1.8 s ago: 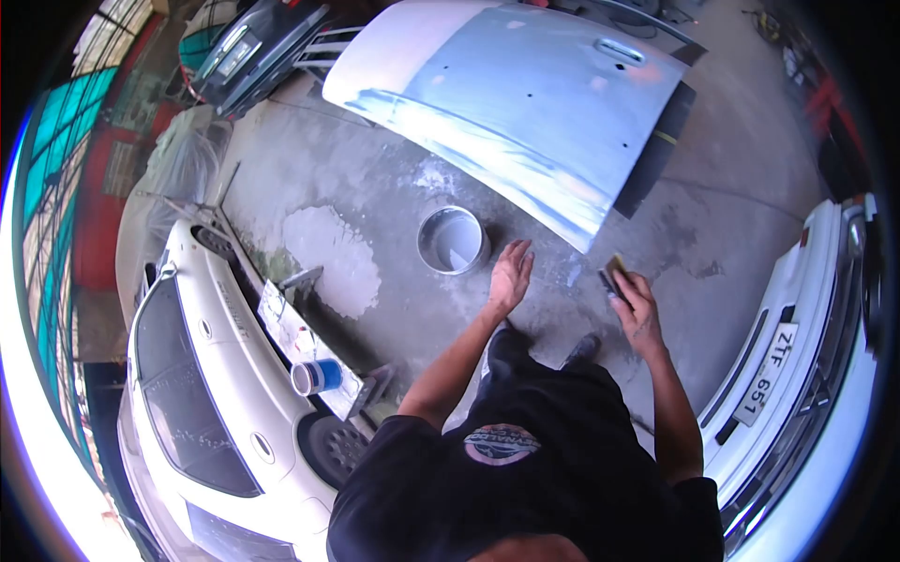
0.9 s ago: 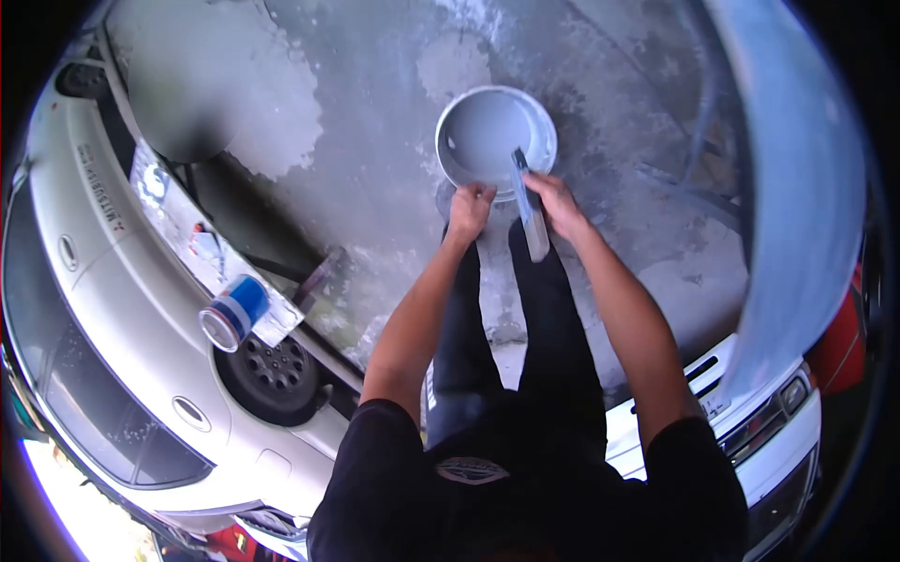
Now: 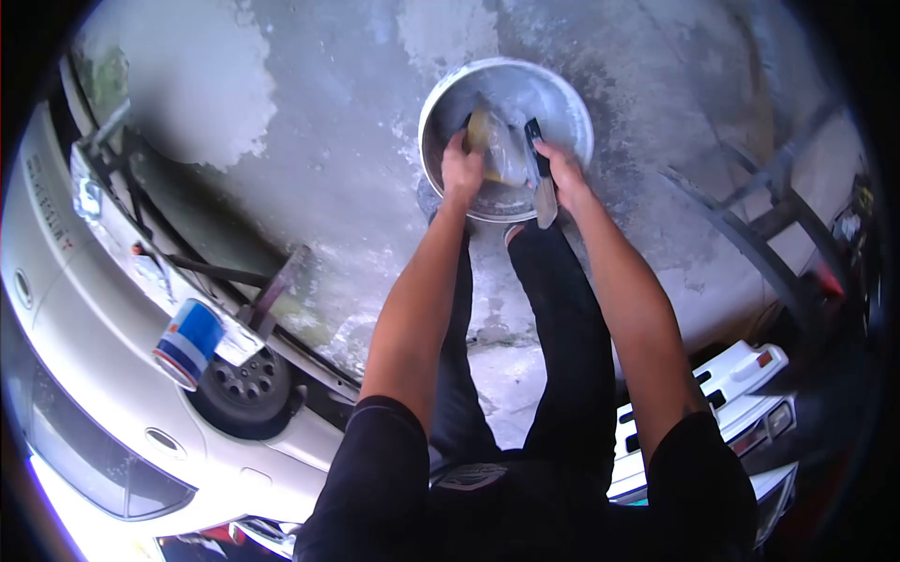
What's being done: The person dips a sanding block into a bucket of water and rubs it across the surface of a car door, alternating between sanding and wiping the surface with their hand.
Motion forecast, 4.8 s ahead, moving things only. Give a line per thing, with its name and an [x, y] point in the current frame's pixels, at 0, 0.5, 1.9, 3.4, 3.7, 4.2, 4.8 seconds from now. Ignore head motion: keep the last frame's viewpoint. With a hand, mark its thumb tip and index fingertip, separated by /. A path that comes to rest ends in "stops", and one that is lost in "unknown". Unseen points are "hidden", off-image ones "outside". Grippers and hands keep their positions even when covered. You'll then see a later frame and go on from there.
sanding block wrapped in tan sandpaper: [541, 173] [688, 454] [823, 435] hidden hidden hidden [839, 421]
left hand: [480, 145]/[468, 132] [557, 262]/[538, 182] unknown
right hand: [535, 143]/[528, 144] [664, 481]/[716, 418] [823, 431]/[839, 424] unknown

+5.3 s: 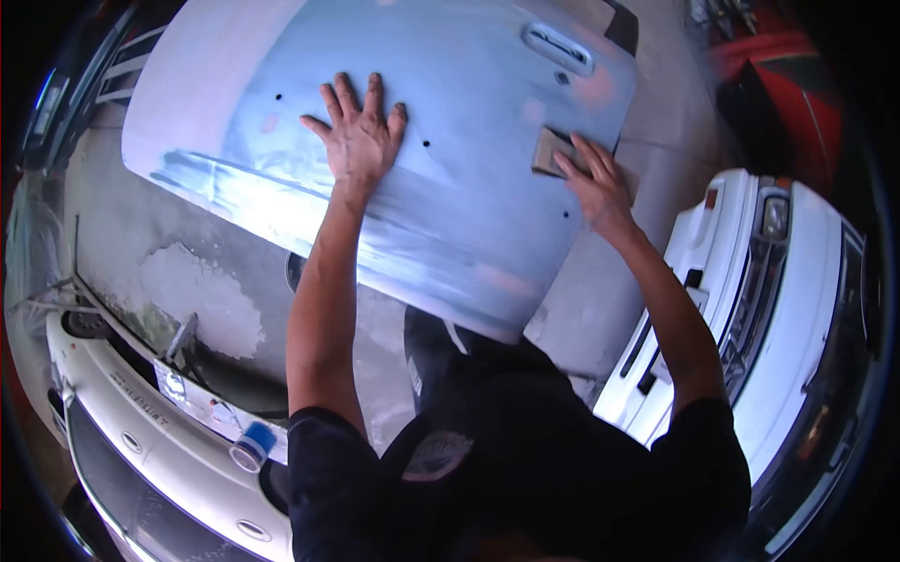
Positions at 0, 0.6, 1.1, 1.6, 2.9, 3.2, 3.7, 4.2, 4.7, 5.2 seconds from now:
sanding block wrapped in tan sandpaper: [568, 159] [513, 66] [505, 60] [517, 84] [508, 64] [516, 83] [501, 56] [507, 51] [528, 80] [531, 127]
right hand: [566, 165]/[550, 140] [517, 82]/[497, 56] [500, 80]/[488, 54] [516, 101]/[505, 72] [519, 80]/[496, 59] [524, 94]/[501, 72] [508, 67]/[486, 42] [514, 70]/[502, 42] [526, 100]/[518, 71] [528, 152]/[520, 121]

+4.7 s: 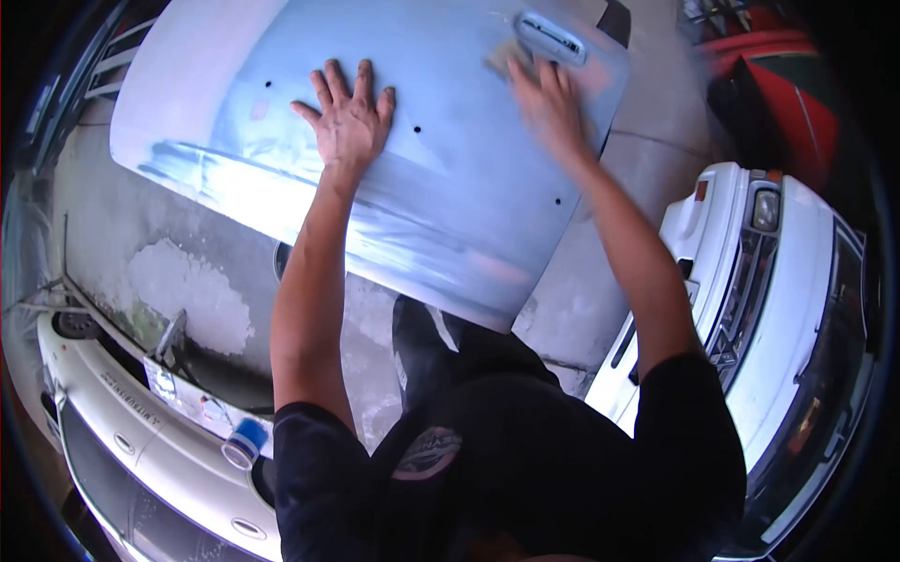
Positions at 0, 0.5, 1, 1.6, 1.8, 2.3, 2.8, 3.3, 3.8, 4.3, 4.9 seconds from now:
sanding block wrapped in tan sandpaper: [519, 67] [523, 113] [517, 119] [555, 41] [515, 129] [535, 90] [540, 42] [536, 39] [539, 87] [544, 142] [526, 94]
right hand: [518, 87]/[509, 58] [519, 138]/[511, 107] [507, 145]/[503, 111] [534, 59]/[540, 36] [512, 136]/[510, 106] [518, 113]/[521, 83] [522, 46]/[528, 23] [517, 46]/[525, 27] [528, 109]/[528, 81] [534, 160]/[530, 130] [530, 115]/[514, 88]

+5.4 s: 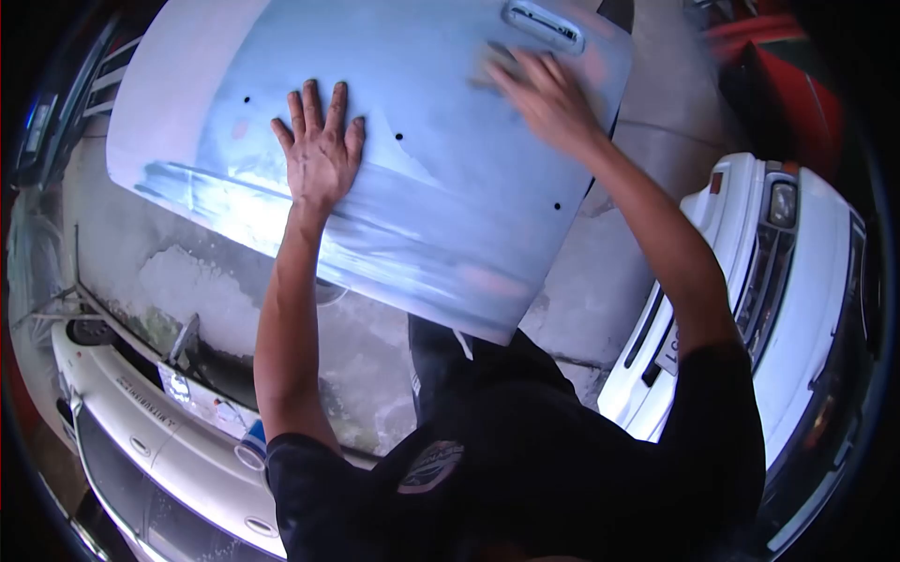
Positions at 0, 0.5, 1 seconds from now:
sanding block wrapped in tan sandpaper: [508, 74] [483, 70] [474, 73]
left hand: [361, 118]/[337, 83] [355, 118]/[336, 83] [388, 156]/[351, 126]
right hand: [516, 94]/[493, 68] [489, 84]/[459, 65] [489, 87]/[451, 74]

